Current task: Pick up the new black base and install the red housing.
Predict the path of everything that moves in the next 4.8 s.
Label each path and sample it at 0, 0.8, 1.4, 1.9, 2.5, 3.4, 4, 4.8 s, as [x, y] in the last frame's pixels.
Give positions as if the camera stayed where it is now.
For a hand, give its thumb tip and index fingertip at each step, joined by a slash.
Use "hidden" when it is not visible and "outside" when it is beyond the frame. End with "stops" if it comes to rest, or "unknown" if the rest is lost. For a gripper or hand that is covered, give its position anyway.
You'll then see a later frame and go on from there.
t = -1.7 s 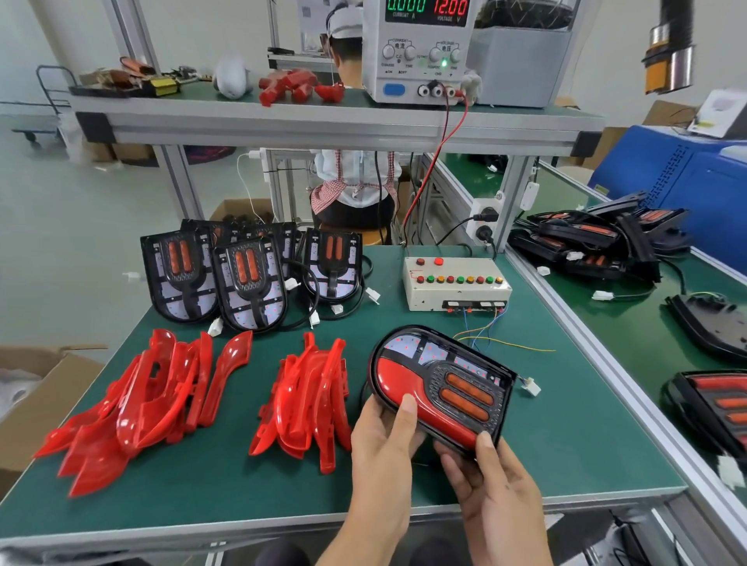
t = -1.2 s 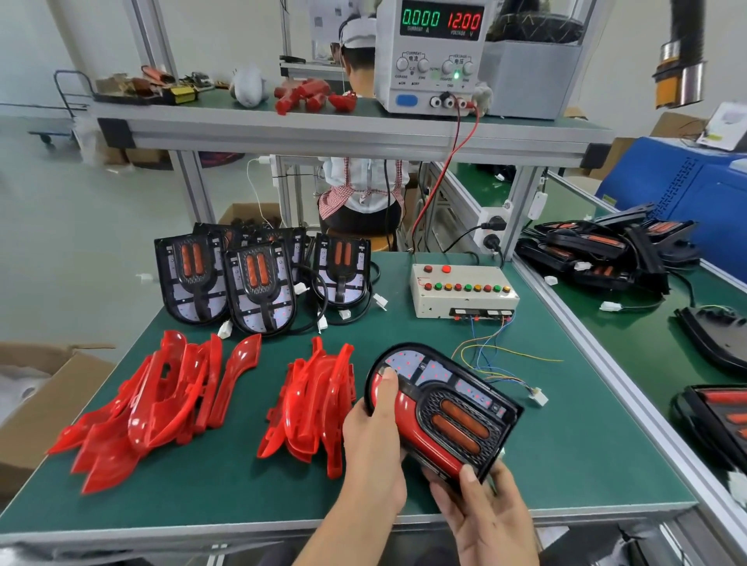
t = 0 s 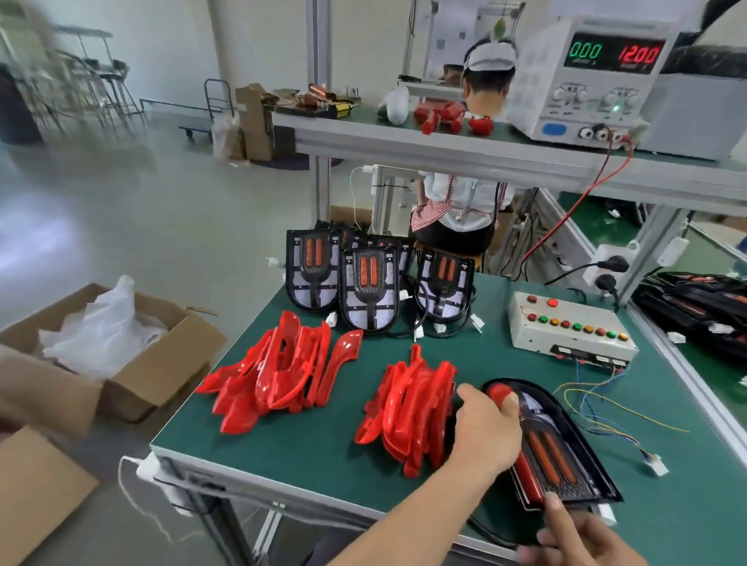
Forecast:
black tail light base with cable: [545, 443] [543, 444] [610, 462] [610, 462] [564, 450] [561, 454] [563, 457] [566, 459]
curved red housing piece: [336, 363] hidden hidden [506, 308] [550, 416] [547, 414] [552, 420] [556, 425]
left hand: [508, 390]/[481, 394] [380, 333]/[379, 313] [365, 324]/[363, 314] [506, 294]/[498, 280] [517, 363]/[504, 388] [524, 351]/[515, 384] [525, 347]/[528, 383] [558, 382]/[540, 383]
right hand: [536, 506]/[538, 538] [536, 507]/[548, 537] [475, 380]/[485, 413] [541, 358]/[542, 372] [581, 440]/[598, 456] [576, 453]/[590, 466] [583, 464]/[596, 478] [580, 462]/[595, 476]

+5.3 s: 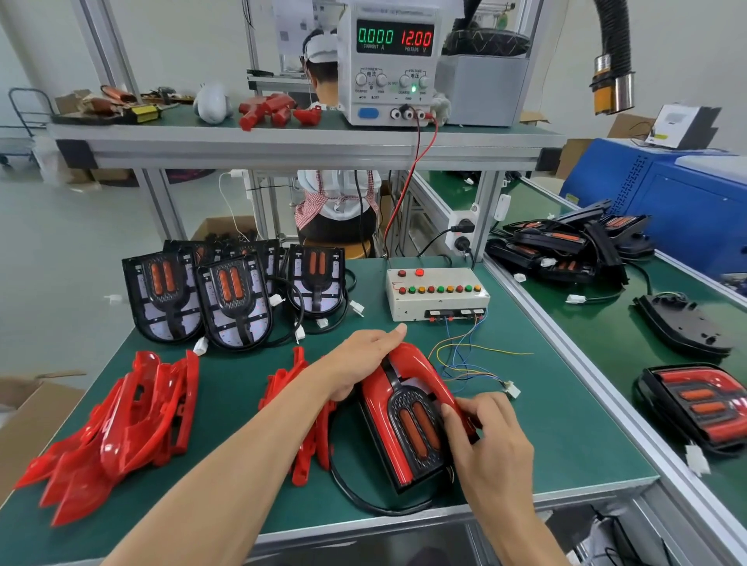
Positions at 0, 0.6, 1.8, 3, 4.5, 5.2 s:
black tail light base with cable: [411, 418] [412, 421] [414, 409] [413, 409] [411, 404] [414, 403]
left hand: [403, 323]/[406, 348] [409, 342]/[407, 352] [406, 342]/[404, 344] [426, 336]/[409, 350] [404, 337]/[398, 344] [408, 334]/[403, 342]
right hand: [446, 408]/[453, 414] [446, 425]/[455, 427] [461, 409]/[438, 414] [456, 409]/[438, 406] [456, 409]/[442, 407] [442, 385]/[427, 403]

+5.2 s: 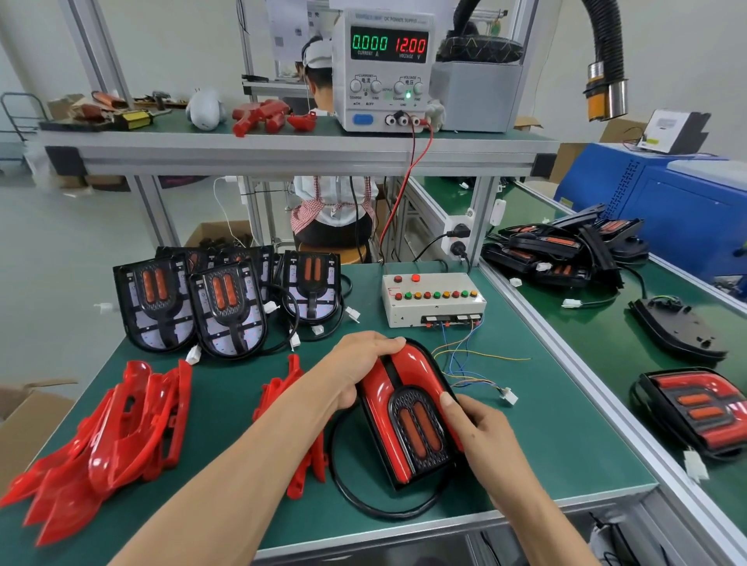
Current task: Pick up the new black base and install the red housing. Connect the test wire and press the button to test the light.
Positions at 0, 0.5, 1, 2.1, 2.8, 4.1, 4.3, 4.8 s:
black tail light base with cable: [411, 414] [408, 413] [409, 412] [417, 410] [401, 390] [412, 411] [417, 420] [420, 418]
curved red housing piece: [430, 382] [426, 380] [430, 379] [436, 379] [420, 364] [437, 390] [444, 403] [445, 405]
left hand: [404, 341]/[400, 349] [405, 339]/[400, 347] [408, 339]/[402, 346] [406, 349]/[407, 348] [369, 340]/[373, 337] [384, 353]/[390, 354] [394, 367]/[404, 371] [384, 366]/[383, 378]
right hand: [439, 394]/[424, 411] [438, 393]/[420, 398] [440, 394]/[423, 396] [447, 393]/[428, 399] [458, 458]/[460, 437] [551, 365]/[531, 371] [541, 379]/[526, 395] [535, 395]/[524, 390]

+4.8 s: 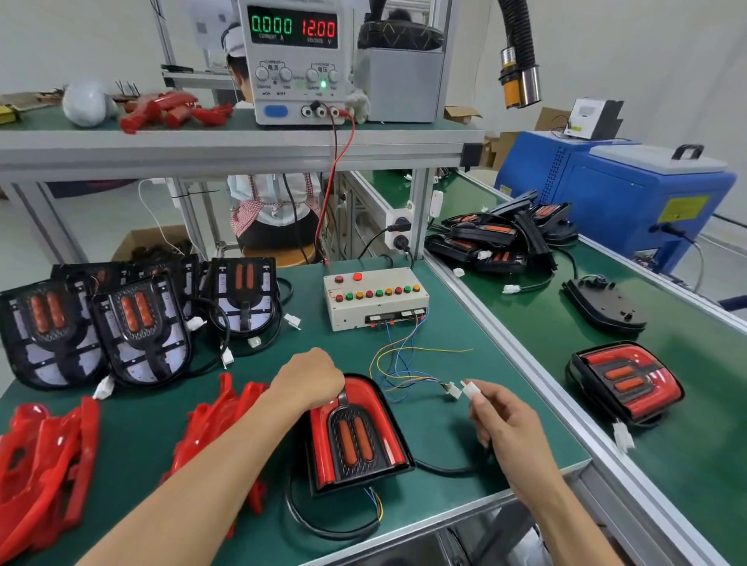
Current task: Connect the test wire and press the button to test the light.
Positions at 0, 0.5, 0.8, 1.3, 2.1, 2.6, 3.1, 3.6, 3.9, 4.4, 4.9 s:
black tail light base with cable: [356, 432] [347, 436] [347, 436] [347, 436] [347, 436] [347, 436] [347, 436] [347, 436] [338, 435] [336, 423] [362, 399]
curved red housing piece: [381, 414] [368, 425] [368, 425] [368, 425] [368, 425] [368, 425] [368, 425] [368, 425] [358, 411] [366, 401] [392, 383]
left hand: [323, 376]/[323, 388] [457, 385]/[459, 370] [452, 384]/[459, 380] [447, 378]/[454, 377] [451, 389]/[453, 381] [453, 398]/[453, 391] [445, 390]/[447, 371] [335, 296]/[341, 317] [330, 320]/[335, 326] [335, 325]/[348, 308] [329, 320]/[346, 307]
right hand: [474, 390]/[463, 385] [477, 389]/[471, 382] [471, 389]/[470, 384] [464, 391]/[461, 388] [465, 395]/[458, 391] [461, 399]/[456, 400] [465, 394]/[455, 391] [419, 398]/[408, 409] [385, 416]/[380, 446] [382, 440]/[362, 427] [395, 437]/[393, 409]

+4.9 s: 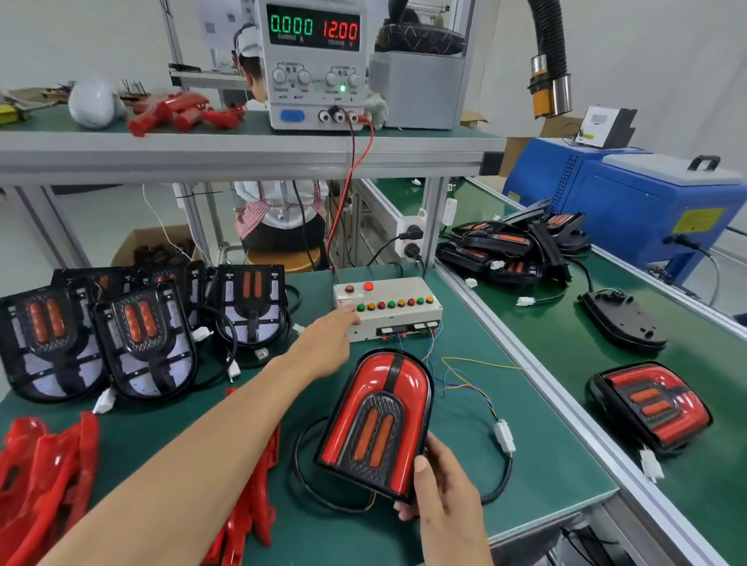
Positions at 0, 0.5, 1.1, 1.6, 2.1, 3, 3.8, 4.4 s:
left hand: [341, 332]/[358, 319] [335, 339]/[355, 326] [336, 338]/[358, 317] [349, 334]/[373, 302] [349, 334]/[372, 303] [394, 322]/[415, 314] [394, 324]/[408, 325] [401, 327]/[410, 323]

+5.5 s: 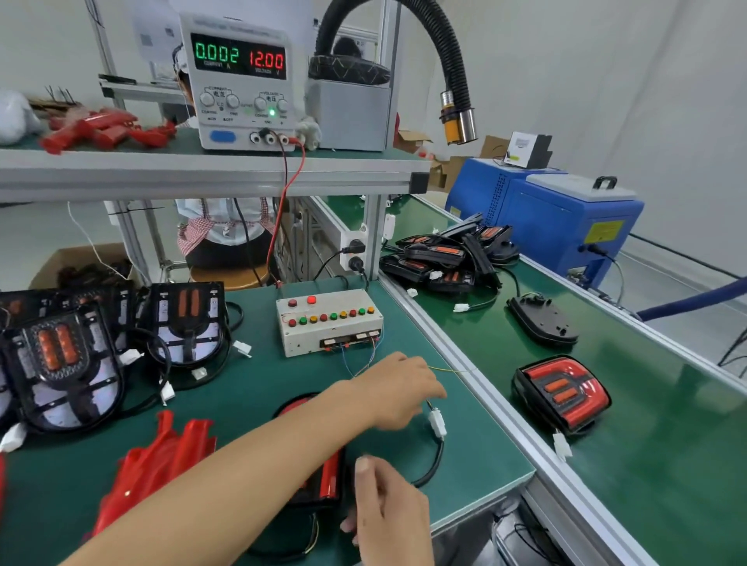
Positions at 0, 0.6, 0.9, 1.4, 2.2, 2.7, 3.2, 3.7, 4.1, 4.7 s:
black tail light base with cable: [317, 467] [312, 472] [312, 472] [312, 472] [312, 472] [299, 453] [298, 451] [304, 451] [311, 450] [297, 417]
curved red housing piece: [330, 473] [331, 466] [331, 466] [331, 466] [331, 466] [327, 439] [324, 420] [329, 437] [336, 435] [324, 400]
test wire with white connector: [434, 415] [427, 414] [427, 421] [425, 436] [413, 428] stops
left hand: [418, 401]/[444, 388] [418, 407]/[419, 407] [416, 411]/[421, 413] [412, 429]/[421, 430] [400, 412]/[414, 388] [288, 417]/[256, 437] [275, 430]/[247, 454] [273, 436]/[252, 458] [275, 431]/[265, 450] [253, 397]/[236, 429]
right hand: [356, 465]/[344, 463] [429, 421]/[437, 444] [426, 433]/[425, 443] [426, 456]/[421, 458] [421, 449]/[431, 459] [389, 455]/[399, 470] [310, 476]/[306, 473] [366, 506]/[374, 510] [363, 470]/[348, 470] [356, 446]/[348, 436]

